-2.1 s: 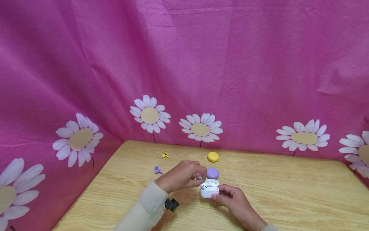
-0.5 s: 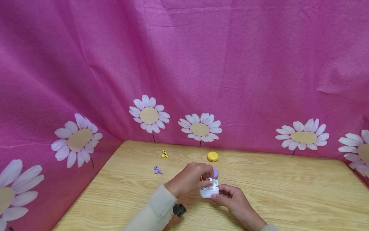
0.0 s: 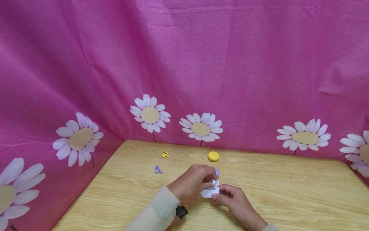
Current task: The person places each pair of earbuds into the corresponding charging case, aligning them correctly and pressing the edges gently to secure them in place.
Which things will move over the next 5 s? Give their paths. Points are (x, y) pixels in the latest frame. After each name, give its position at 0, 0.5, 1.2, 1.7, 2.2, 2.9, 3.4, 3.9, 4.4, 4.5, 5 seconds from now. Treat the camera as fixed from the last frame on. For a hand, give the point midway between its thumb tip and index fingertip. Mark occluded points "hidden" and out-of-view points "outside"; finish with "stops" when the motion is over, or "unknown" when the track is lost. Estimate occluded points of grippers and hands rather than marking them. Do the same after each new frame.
left hand: (216, 180) (215, 182) (216, 185) (217, 186) (216, 185) (216, 183) (216, 182) (215, 179) (207, 173) (205, 172) (204, 171)

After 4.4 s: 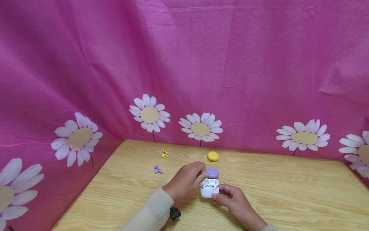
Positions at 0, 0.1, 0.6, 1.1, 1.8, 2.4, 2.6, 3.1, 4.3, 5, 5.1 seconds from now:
left hand: (207, 173) (205, 172) (203, 171) (205, 174) (207, 180) (207, 182) stops
right hand: (213, 189) (213, 189) (214, 189) (214, 189) (214, 187) (214, 188) (215, 189) (217, 191) (219, 185) stops

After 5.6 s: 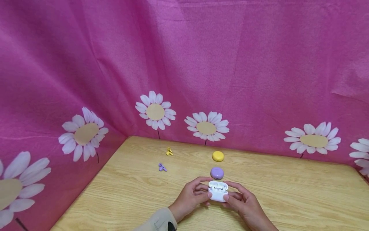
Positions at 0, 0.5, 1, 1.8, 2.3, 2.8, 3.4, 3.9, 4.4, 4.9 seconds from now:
left hand: (214, 184) (214, 184) (214, 184) (214, 186) (214, 186) (214, 186) (214, 189) (215, 191) stops

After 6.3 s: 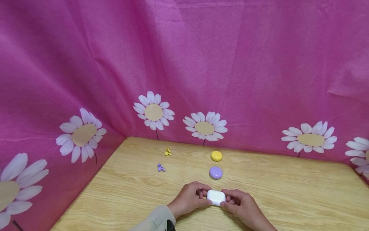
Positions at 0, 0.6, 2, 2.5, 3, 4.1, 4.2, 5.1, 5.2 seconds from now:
left hand: (213, 193) (213, 190) (208, 166) (210, 166) (210, 165) (212, 166) stops

